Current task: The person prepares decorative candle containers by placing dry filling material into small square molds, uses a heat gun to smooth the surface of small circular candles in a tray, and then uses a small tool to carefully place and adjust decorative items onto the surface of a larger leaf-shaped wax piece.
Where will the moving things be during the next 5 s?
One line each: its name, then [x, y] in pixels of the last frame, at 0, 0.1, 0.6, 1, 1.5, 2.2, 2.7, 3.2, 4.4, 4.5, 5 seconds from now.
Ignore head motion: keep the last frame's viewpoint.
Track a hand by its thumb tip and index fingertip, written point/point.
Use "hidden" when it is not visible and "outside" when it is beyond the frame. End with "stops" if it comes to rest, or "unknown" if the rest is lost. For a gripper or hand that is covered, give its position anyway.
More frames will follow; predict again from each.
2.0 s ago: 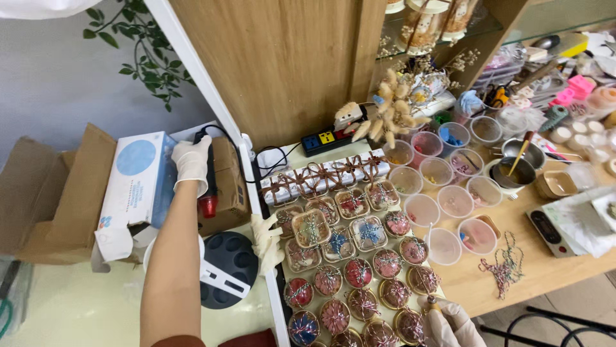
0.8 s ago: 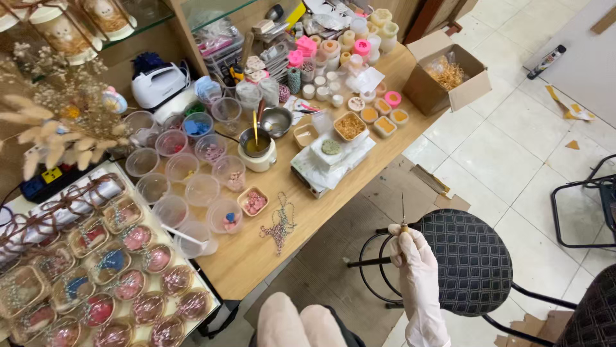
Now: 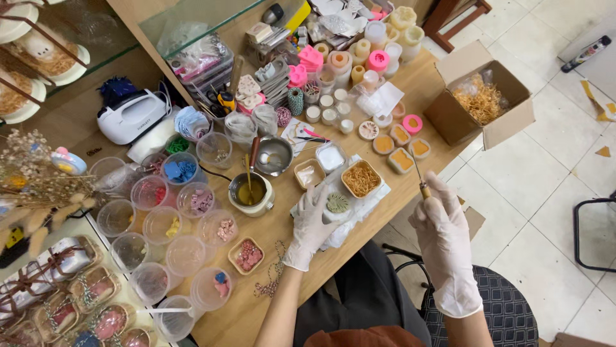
wooden-handled awl: [424, 189] [424, 152] [389, 85] [417, 83] [449, 96] [449, 104] [436, 114] [422, 109] [385, 145] [382, 145] [368, 137]
green leaf-shaped wax piece: [337, 203] [337, 196] [327, 182] [360, 128] [384, 117] [391, 124] [385, 127] [372, 128] [319, 143] [319, 143] [323, 146]
left hand: [343, 222]/[325, 185] [344, 219]/[328, 180] [341, 192]/[316, 176] [377, 142]/[342, 124] [405, 136]/[363, 112] [413, 147]/[369, 119] [407, 148]/[364, 122] [394, 145]/[349, 119] [296, 147]/[306, 129] [298, 150]/[307, 132] [303, 151]/[310, 133]
right hand: [427, 201]/[424, 180] [430, 163]/[426, 152] [402, 74]/[391, 73] [426, 62]/[418, 72] [445, 98]/[430, 105] [445, 106]/[426, 114] [421, 118]/[414, 123] [413, 118]/[408, 119] [362, 154]/[374, 134] [361, 154]/[373, 136] [354, 145]/[361, 127]

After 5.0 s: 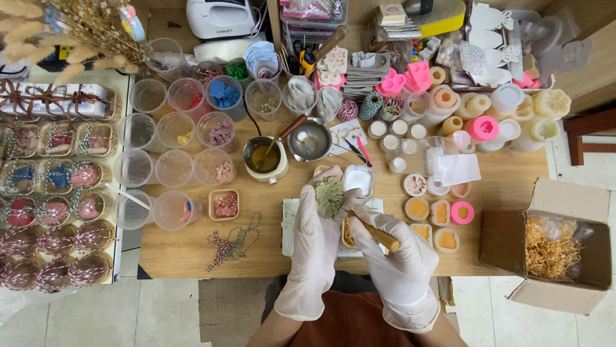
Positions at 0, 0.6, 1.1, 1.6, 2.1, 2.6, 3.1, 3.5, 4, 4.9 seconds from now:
wooden-handled awl: [372, 229] [375, 222] [379, 222] [425, 214] [429, 212] [420, 212] [319, 168] [225, 145] [159, 143] [152, 146]
green leaf-shaped wax piece: [329, 197] [344, 204] [344, 204] [374, 222] [325, 215] [273, 211] [223, 150] [171, 133] [140, 129] [136, 127]
left hand: [307, 186]/[333, 171] [319, 192]/[346, 179] [322, 194]/[341, 179] [387, 247]/[359, 180] [306, 211]/[330, 184] [238, 209]/[279, 185] [186, 149]/[236, 136] [129, 138]/[187, 126] [101, 133]/[158, 120] [101, 132]/[150, 117]
right hand: [355, 223]/[373, 216] [360, 219]/[376, 215] [364, 221]/[381, 216] [438, 200]/[433, 198] [451, 201]/[443, 203] [441, 200]/[427, 202] [336, 162]/[327, 159] [224, 146]/[223, 134] [161, 147]/[158, 139] [154, 145]/[148, 139]

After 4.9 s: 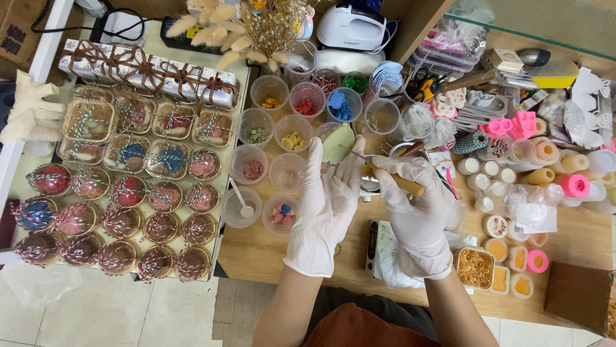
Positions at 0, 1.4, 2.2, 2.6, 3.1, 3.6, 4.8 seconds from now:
wooden-handled awl: [387, 174] [293, 130] [293, 133] [292, 142] [296, 140] [303, 146] [566, 273]
green leaf-shaped wax piece: [338, 144] [246, 101] [246, 109] [247, 107] [246, 106] [264, 125] [488, 266]
left hand: [314, 144]/[343, 135] [227, 98]/[242, 95] [232, 105]/[241, 107] [234, 103]/[242, 106] [231, 103]/[243, 105] [278, 145]/[250, 101] [505, 301]/[486, 243]
right hand: [382, 172]/[393, 169] [294, 134]/[293, 125] [298, 141]/[289, 130] [295, 153]/[283, 142] [298, 147]/[292, 136] [299, 147]/[306, 144] [572, 290]/[576, 282]

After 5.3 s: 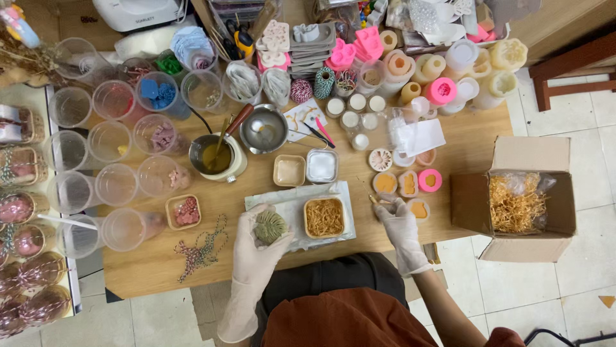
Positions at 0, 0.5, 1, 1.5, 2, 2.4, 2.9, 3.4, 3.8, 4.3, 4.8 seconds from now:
wooden-handled awl: [375, 202] [358, 186] stops
green leaf-shaped wax piece: [269, 227] [277, 219] [293, 227] [296, 228] hidden hidden hidden hidden hidden hidden hidden
small clear cup of wicks: [346, 82] [346, 82] [346, 82] [345, 83] [323, 134] [301, 193] [297, 205] [301, 202] [310, 181] [344, 98] [342, 79]
short candle wick with metal tab: hidden hidden hidden hidden hidden hidden hidden hidden [349, 178] [443, 191] [455, 186]
left hand: [293, 235]/[268, 206] [301, 236]/[278, 200] [304, 236]/[289, 204] [304, 242]/[294, 202] [295, 161]/[279, 140] [289, 195]/[289, 168] [279, 213]/[276, 178] [279, 209]/[279, 179] [324, 214]/[305, 167] [364, 105]/[345, 83] [356, 93]/[340, 58]
right hand: [376, 206]/[379, 198] [356, 192]/[360, 180] [376, 138]/[379, 131] [355, 91]/[354, 88] [347, 153]/[341, 142] [319, 211]/[315, 199] [297, 225]/[288, 215] [313, 204]/[312, 198] [359, 186]/[351, 164] [456, 197]/[451, 186] [465, 194]/[466, 185]

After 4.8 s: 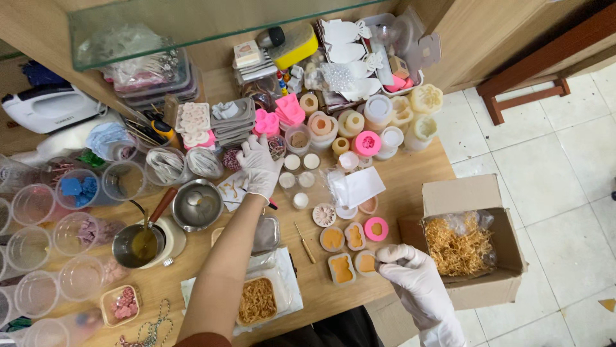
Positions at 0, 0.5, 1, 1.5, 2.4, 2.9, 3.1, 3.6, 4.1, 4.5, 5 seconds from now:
green leaf-shaped wax piece: hidden [217, 327] [207, 337] [197, 346] outside outside outside outside outside outside outside
short candle wick with metal tab: [376, 259] [320, 273] outside [229, 304] outside outside outside outside outside outside outside
left hand: [285, 162]/[262, 133] [212, 282]/[195, 254] outside outside/[196, 319] outside/[146, 346] outside outside outside outside outside outside
right hand: [386, 269]/[387, 258] [323, 281]/[323, 265] outside/[229, 337] [239, 333]/[235, 319] outside outside outside outside outside outside outside

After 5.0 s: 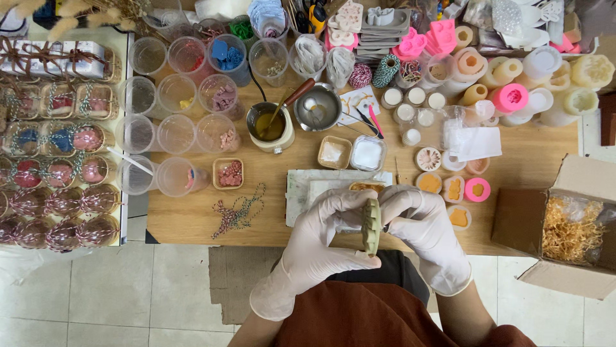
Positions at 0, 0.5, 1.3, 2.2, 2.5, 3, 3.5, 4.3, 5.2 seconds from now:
green leaf-shaped wax piece: [372, 227] [366, 213] [367, 213] [358, 217] [361, 216] [366, 216] [368, 217] [369, 227] [372, 216]
short candle wick with metal tab: [384, 227] [379, 220] hidden [367, 227] [369, 226] [373, 224] [375, 223] hidden hidden
left hand: [375, 266]/[367, 197] [373, 253]/[358, 187] [379, 246]/[357, 186] [357, 247]/[358, 199] [357, 246]/[359, 199] [366, 249]/[367, 199] [368, 254]/[370, 199] [366, 264]/[366, 216] [373, 252]/[369, 201]
right hand: [382, 228]/[385, 224] [377, 223]/[390, 215] [383, 222]/[383, 211] [375, 231]/[377, 216] [378, 231]/[381, 221] [380, 229]/[382, 222] [377, 229]/[383, 220] [371, 231]/[375, 204] [373, 243]/[376, 197]

